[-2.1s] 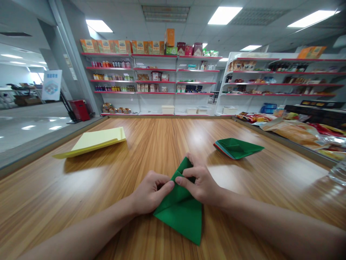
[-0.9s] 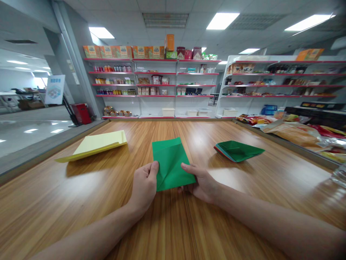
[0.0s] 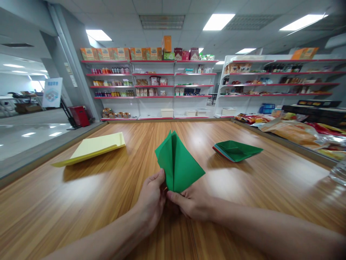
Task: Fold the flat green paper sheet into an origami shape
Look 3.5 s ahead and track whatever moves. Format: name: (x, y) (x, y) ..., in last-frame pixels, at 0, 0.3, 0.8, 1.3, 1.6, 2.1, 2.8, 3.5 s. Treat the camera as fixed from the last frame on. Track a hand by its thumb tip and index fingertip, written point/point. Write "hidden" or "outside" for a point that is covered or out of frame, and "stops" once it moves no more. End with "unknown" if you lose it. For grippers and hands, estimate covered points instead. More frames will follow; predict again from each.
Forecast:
green folded origami paper: (178, 161) (179, 164) (185, 167) (169, 163) (176, 170) (178, 171) (178, 171) (175, 175)
left hand: (170, 168)/(172, 177) (171, 170)/(173, 181) (174, 172)/(172, 187) (156, 166)/(156, 180) (164, 171)/(160, 188) (165, 172)/(160, 189) (169, 172)/(164, 190) (162, 169)/(160, 180)
right hand: (166, 194)/(175, 208) (171, 188)/(165, 182) (174, 186)/(168, 183) (182, 167)/(176, 169) (176, 187)/(169, 171) (176, 186)/(170, 169) (178, 177)/(173, 168) (174, 180)/(169, 170)

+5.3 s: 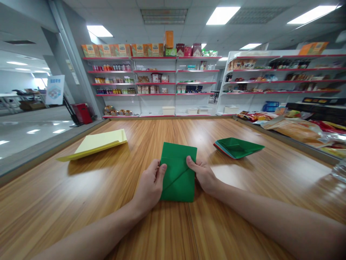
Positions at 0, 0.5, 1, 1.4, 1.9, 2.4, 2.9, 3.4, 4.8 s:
green folded origami paper: (178, 173) (180, 159) (177, 184) (182, 192) (179, 184) (178, 183) (176, 185) (177, 185) (177, 203)
left hand: (168, 165)/(166, 174) (167, 162)/(170, 163) (174, 171)/(178, 174) (175, 173)/(175, 176) (170, 167)/(170, 167) (169, 166)/(170, 168) (167, 163)/(168, 170) (169, 165)/(172, 170) (174, 195)/(176, 185)
right hand: (188, 156)/(181, 166) (190, 153)/(189, 164) (184, 158)/(187, 145) (182, 171)/(185, 175) (182, 166)/(185, 171) (182, 166)/(185, 172) (182, 167)/(182, 172) (182, 166)/(183, 173) (180, 183)/(190, 190)

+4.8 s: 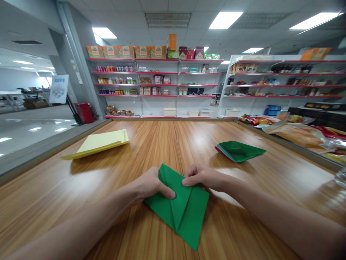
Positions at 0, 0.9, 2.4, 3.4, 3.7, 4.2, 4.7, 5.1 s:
green folded origami paper: (179, 204) (176, 180) (178, 178) (175, 180) (182, 173) (183, 177) (183, 183) (178, 182)
left hand: (176, 197)/(178, 187) (179, 173)/(178, 167) (177, 176)/(172, 197) (172, 167)/(165, 158) (184, 188)/(179, 162) (187, 194)/(191, 170) (177, 173)/(182, 179) (173, 166)/(176, 174)
right hand: (182, 185)/(191, 193) (180, 171)/(189, 183) (183, 165)/(179, 173) (180, 173)/(191, 188) (181, 171)/(190, 187) (178, 187)/(182, 196) (186, 160)/(185, 159) (182, 173)/(178, 165)

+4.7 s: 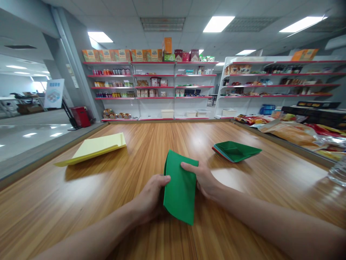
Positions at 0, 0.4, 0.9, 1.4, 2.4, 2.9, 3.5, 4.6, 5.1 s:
green folded origami paper: (180, 186) (176, 186) (173, 179) (176, 188) (174, 182) stops
left hand: (174, 176)/(179, 181) (170, 168)/(173, 177) (152, 159)/(157, 156) (166, 202)/(172, 171) (168, 205)/(169, 170) (169, 206)/(168, 169) unknown
right hand: (183, 162)/(182, 162) (179, 176)/(175, 168) (181, 189)/(169, 175) (180, 191)/(173, 185) (179, 212)/(170, 216) (177, 210)/(177, 216) (178, 204)/(180, 209) (178, 196)/(183, 200) (179, 190)/(185, 195)

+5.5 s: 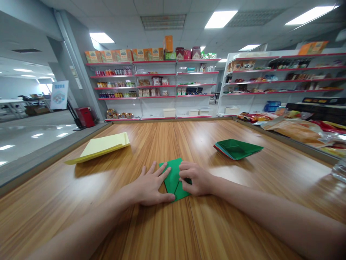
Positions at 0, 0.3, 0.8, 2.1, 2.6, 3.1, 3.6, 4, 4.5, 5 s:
right hand: (182, 181)/(188, 185) (182, 187)/(183, 191) (183, 184)/(184, 188) (187, 171)/(191, 175) (185, 177)/(183, 179) (179, 203)/(174, 207) (181, 203)/(178, 208) (181, 201)/(183, 207) (188, 206)/(187, 212) (189, 207)/(190, 212)

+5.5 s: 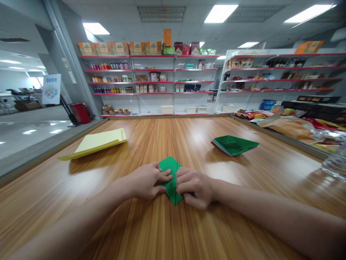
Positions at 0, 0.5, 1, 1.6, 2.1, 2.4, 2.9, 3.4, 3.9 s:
left hand: (168, 193)/(174, 189) (167, 194)/(170, 191) (158, 182)/(167, 173) (160, 183)/(167, 176) (160, 183)/(168, 176) (159, 184)/(168, 177) (161, 185)/(170, 179) (162, 189)/(169, 179) (162, 190)/(170, 180)
right hand: (187, 197)/(188, 201) (188, 196)/(186, 200) (180, 196)/(179, 198) (178, 200)/(179, 201) (181, 201)/(181, 204) (181, 203)/(186, 205) (183, 209)/(185, 212) (184, 201)/(182, 205) (183, 204)/(187, 209)

